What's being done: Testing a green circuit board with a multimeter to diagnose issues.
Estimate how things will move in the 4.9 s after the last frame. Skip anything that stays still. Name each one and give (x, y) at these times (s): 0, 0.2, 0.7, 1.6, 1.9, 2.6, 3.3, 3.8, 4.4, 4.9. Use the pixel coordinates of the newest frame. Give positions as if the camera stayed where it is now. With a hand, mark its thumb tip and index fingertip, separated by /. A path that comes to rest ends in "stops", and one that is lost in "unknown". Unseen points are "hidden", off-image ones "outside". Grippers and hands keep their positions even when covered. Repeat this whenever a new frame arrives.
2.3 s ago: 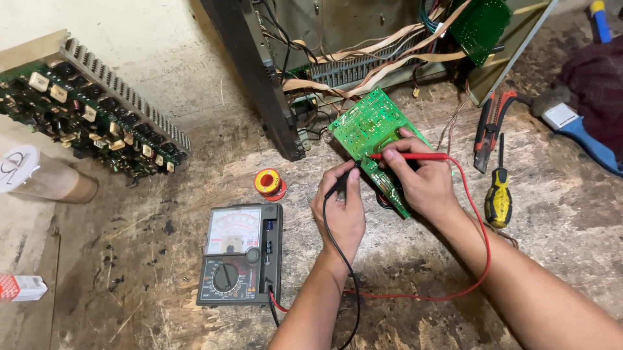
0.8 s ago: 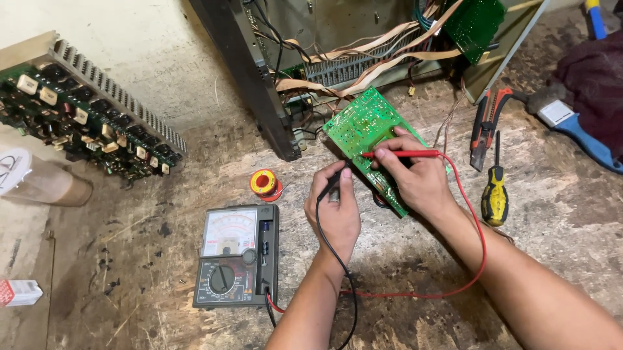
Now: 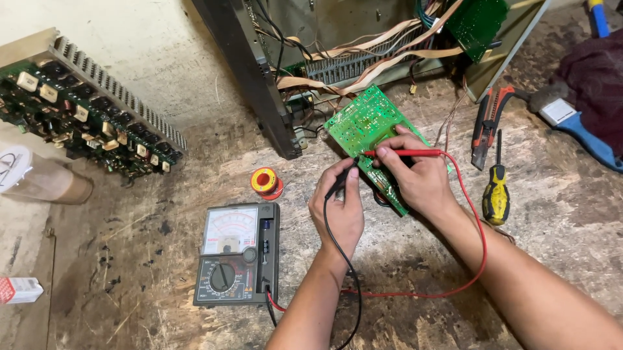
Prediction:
right hand: (380, 148)/(377, 152) (380, 146)/(377, 153) (386, 145)/(382, 153) (392, 146)/(387, 155) (392, 146)/(386, 154) (389, 147)/(385, 153) (393, 146)/(390, 150) (395, 144)/(388, 148) (392, 146)/(387, 154) (392, 151)/(389, 158)

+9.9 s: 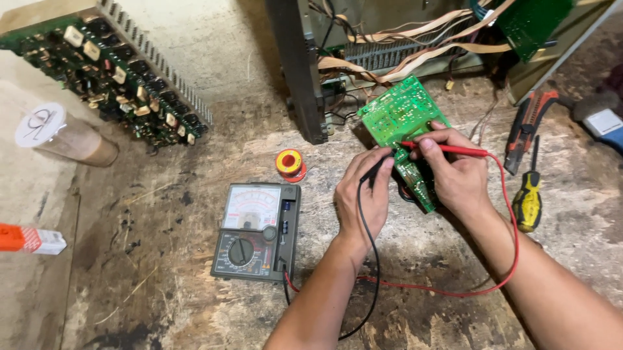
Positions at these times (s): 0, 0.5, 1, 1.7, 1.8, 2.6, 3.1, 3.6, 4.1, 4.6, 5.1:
right hand: (424, 138)/(417, 141) (424, 137)/(417, 141) (431, 135)/(420, 141) (428, 138)/(419, 145) (428, 139)/(419, 145) (429, 139)/(424, 146) (428, 139)/(424, 145) (430, 139)/(419, 144) (430, 138)/(421, 146) (434, 139)/(432, 147) (430, 141)/(427, 147)

